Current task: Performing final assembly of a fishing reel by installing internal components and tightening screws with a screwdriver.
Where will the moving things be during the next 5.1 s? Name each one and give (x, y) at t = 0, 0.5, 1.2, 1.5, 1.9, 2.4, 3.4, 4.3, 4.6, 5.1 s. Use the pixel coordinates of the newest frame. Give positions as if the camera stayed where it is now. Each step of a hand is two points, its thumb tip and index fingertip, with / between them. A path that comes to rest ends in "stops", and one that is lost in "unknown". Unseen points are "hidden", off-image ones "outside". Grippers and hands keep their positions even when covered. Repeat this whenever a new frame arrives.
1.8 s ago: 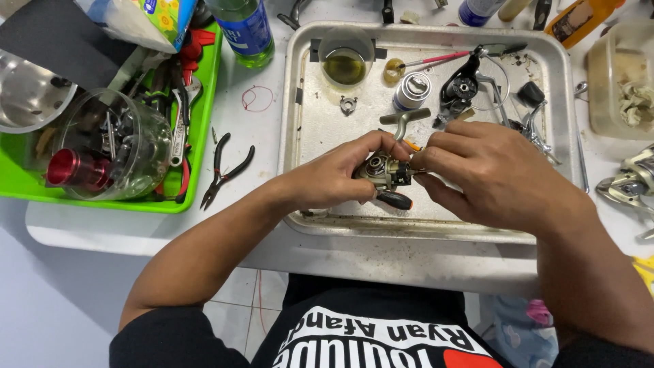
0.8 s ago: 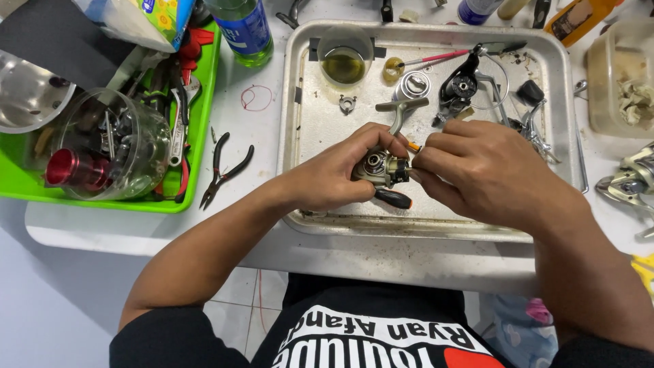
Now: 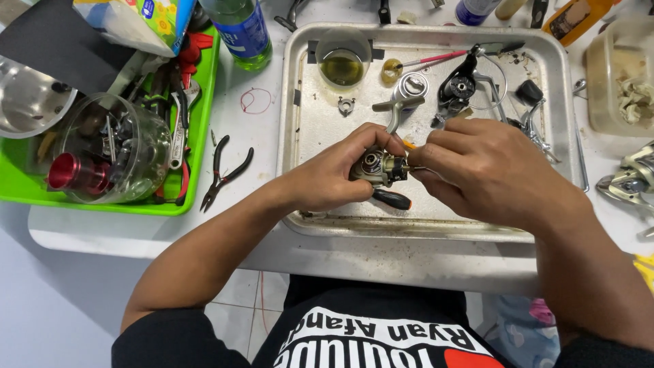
silver fishing reel body: (375, 166) (374, 165) (267, 63) (262, 60) (290, 73) (334, 102) (365, 147) (365, 146) (369, 150) (366, 154)
small metal retaining ring plate: (345, 105) (345, 105) (345, 105) (343, 105) (353, 114) (384, 142) (448, 160) (394, 151) (392, 152) (388, 154)
left hand: (368, 186)/(400, 154) (371, 186)/(401, 154) (266, 101)/(262, 35) (261, 100)/(257, 32) (286, 112)/(289, 49) (323, 137)/(338, 85) (360, 163)/(373, 131) (368, 165)/(374, 95) (368, 157)/(358, 64) (368, 151)/(352, 65)
right hand: (417, 169)/(420, 163) (404, 184)/(416, 158) (343, 119)/(368, 105) (342, 113)/(360, 94) (353, 122)/(366, 104) (384, 150)/(388, 135) (434, 167)/(456, 149) (390, 167)/(401, 140) (389, 166)/(400, 138) (385, 172)/(396, 143)

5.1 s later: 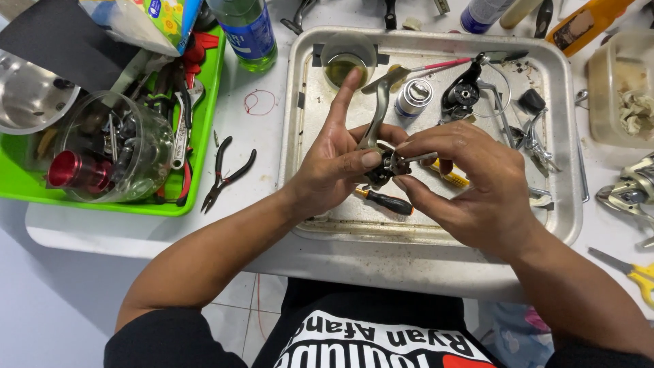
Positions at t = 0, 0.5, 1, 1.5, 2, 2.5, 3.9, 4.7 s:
silver fishing reel body: (372, 159) (370, 161) (367, 166) (359, 151) (355, 148) (354, 149) (359, 152) (360, 157)
small metal retaining ring plate: (399, 163) (395, 161) (394, 163) (378, 142) (373, 137) (373, 137) (378, 145) (383, 148)
left hand: (375, 157)/(359, 71) (378, 158)/(371, 82) (381, 163)/(381, 96) (364, 141)/(361, 70) (362, 137)/(354, 64) (363, 139)/(357, 68) (367, 144)/(366, 73) (376, 150)/(368, 76)
right hand: (391, 179)/(403, 150) (394, 181)/(410, 139) (391, 182)/(406, 139) (404, 183)/(430, 167) (385, 180)/(384, 144) (384, 173)/(378, 143) (400, 165)/(397, 151) (391, 162)/(391, 149)

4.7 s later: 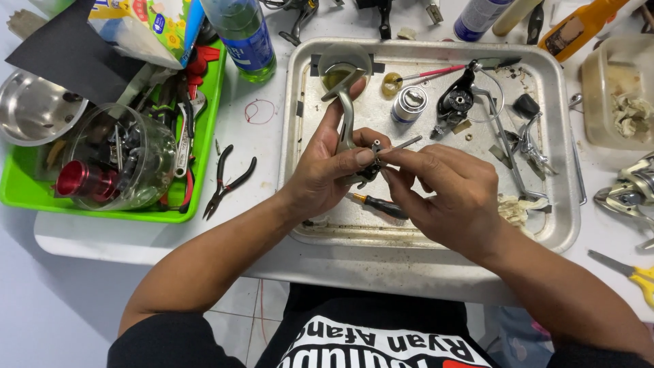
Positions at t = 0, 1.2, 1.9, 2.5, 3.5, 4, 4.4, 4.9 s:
silver fishing reel body: (356, 163) (356, 165) (361, 172) (376, 188) (364, 171) (356, 159) (349, 153) (353, 158)
small metal retaining ring plate: (377, 153) (382, 156) (391, 173) (409, 204) (388, 175) (376, 155) (366, 144) (376, 155)
yellow and white screwdriver: (428, 168) (428, 168) (428, 168) (428, 168) (428, 168) (428, 168) (428, 166) (490, 114)
left hand: (370, 156)/(363, 84) (373, 160)/(364, 87) (383, 178)/(376, 91) (404, 213)/(402, 117) (380, 176)/(383, 101) (365, 155)/(367, 86) (355, 146)/(356, 74) (366, 158)/(370, 85)
right hand: (385, 167)/(384, 155) (387, 170)/(388, 168) (443, 138)/(446, 129) (418, 200)/(413, 195) (415, 165)/(411, 160) (432, 138)/(442, 146) (440, 181)/(449, 175) (504, 128)/(515, 88)

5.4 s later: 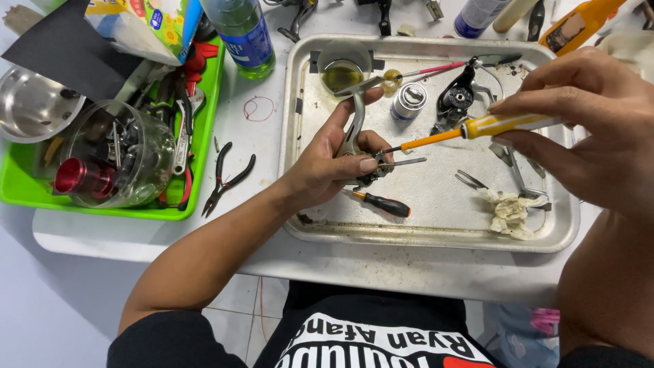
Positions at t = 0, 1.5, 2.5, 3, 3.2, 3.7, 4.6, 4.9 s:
silver fishing reel body: (357, 164) (355, 159) (352, 160) (350, 155) (348, 153) (337, 147) (340, 152) (340, 152)
small metal retaining ring plate: (382, 164) (389, 166) (379, 165) (375, 161) (373, 158) (360, 152) (361, 159) (362, 159)
yellow and white screwdriver: (475, 128) (478, 147) (479, 148) (467, 130) (467, 128) (455, 133) (487, 141) (470, 153)
left hand: (373, 166)/(379, 94) (384, 174)/(373, 101) (371, 167)/(376, 89) (368, 163)/(373, 87) (368, 159)/(371, 84) (354, 151)/(362, 77) (354, 159)/(371, 82) (353, 159)/(371, 81)
right hand: (495, 136)/(498, 101) (541, 155)/(549, 117) (549, 151)/(569, 94) (538, 113)/(538, 89) (551, 121)/(522, 96) (507, 134)/(529, 101) (559, 137)/(571, 102) (533, 157)/(549, 116)

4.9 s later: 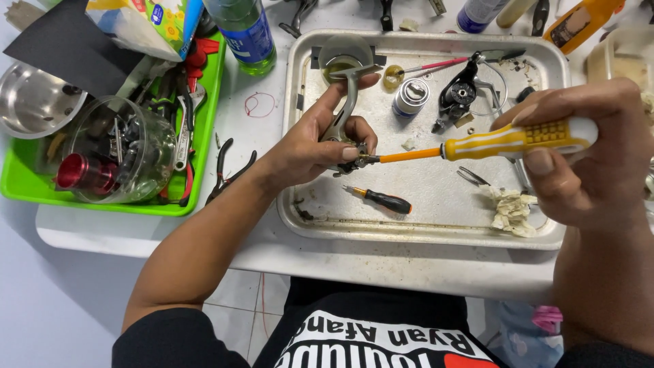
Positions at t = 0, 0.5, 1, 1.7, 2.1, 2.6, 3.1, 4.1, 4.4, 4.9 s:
silver fishing reel body: (341, 147) (342, 148) (343, 150) (342, 145) (338, 142) (337, 136) (335, 134) (333, 130) (332, 131) (337, 136)
small metal retaining ring plate: (363, 154) (364, 156) (366, 157) (364, 152) (361, 148) (360, 140) (359, 136) (356, 131) (357, 132) (362, 140)
yellow and white screwdriver: (472, 147) (469, 149) (466, 140) (465, 149) (465, 150) (461, 138) (455, 131) (451, 129) (451, 126) (451, 135)
left hand: (354, 154)/(372, 76) (356, 156)/(374, 78) (358, 158)/(376, 81) (357, 151)/(371, 77) (354, 146)/(367, 73) (355, 140)/(361, 71) (354, 135)/(359, 72) (353, 130)/(353, 69) (351, 131)/(353, 69) (358, 139)/(360, 74)
right hand: (536, 151)/(553, 110) (533, 155)/(544, 112) (523, 124)/(527, 95) (523, 160)/(552, 110) (511, 171)/(539, 135) (523, 143)/(546, 95) (517, 129)/(523, 109) (509, 135)/(523, 91) (523, 118)/(507, 105) (508, 139)/(523, 105)

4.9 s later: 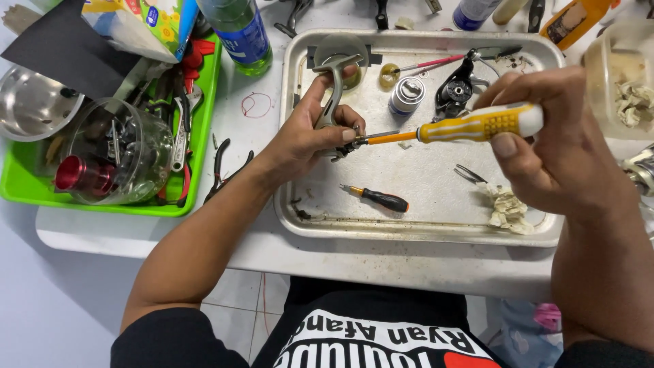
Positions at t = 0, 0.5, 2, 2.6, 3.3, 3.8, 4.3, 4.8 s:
silver fishing reel body: (332, 134) (327, 129) (332, 134) (333, 139) (333, 136) (324, 129) (318, 123) (312, 119)
small metal retaining ring plate: (357, 137) (353, 128) (354, 131) (358, 139) (358, 141) (352, 131) (346, 126) (339, 120)
yellow and white screwdriver: (445, 131) (476, 111) (456, 141) (457, 132) (451, 128) (439, 118) (431, 108) (427, 114)
left hand: (353, 137)/(354, 71) (345, 129)/(350, 67) (346, 129)/(355, 73) (352, 135)/(359, 77) (353, 134)/(356, 79) (348, 123)/(346, 72) (341, 117)/(339, 67) (332, 107)/(328, 58)
right hand: (501, 134)/(515, 99) (551, 69)/(526, 72) (501, 161)/(487, 135) (507, 145)/(516, 94) (518, 108)/(514, 135) (487, 112)/(502, 80) (477, 95)/(479, 76) (483, 77)/(481, 141)

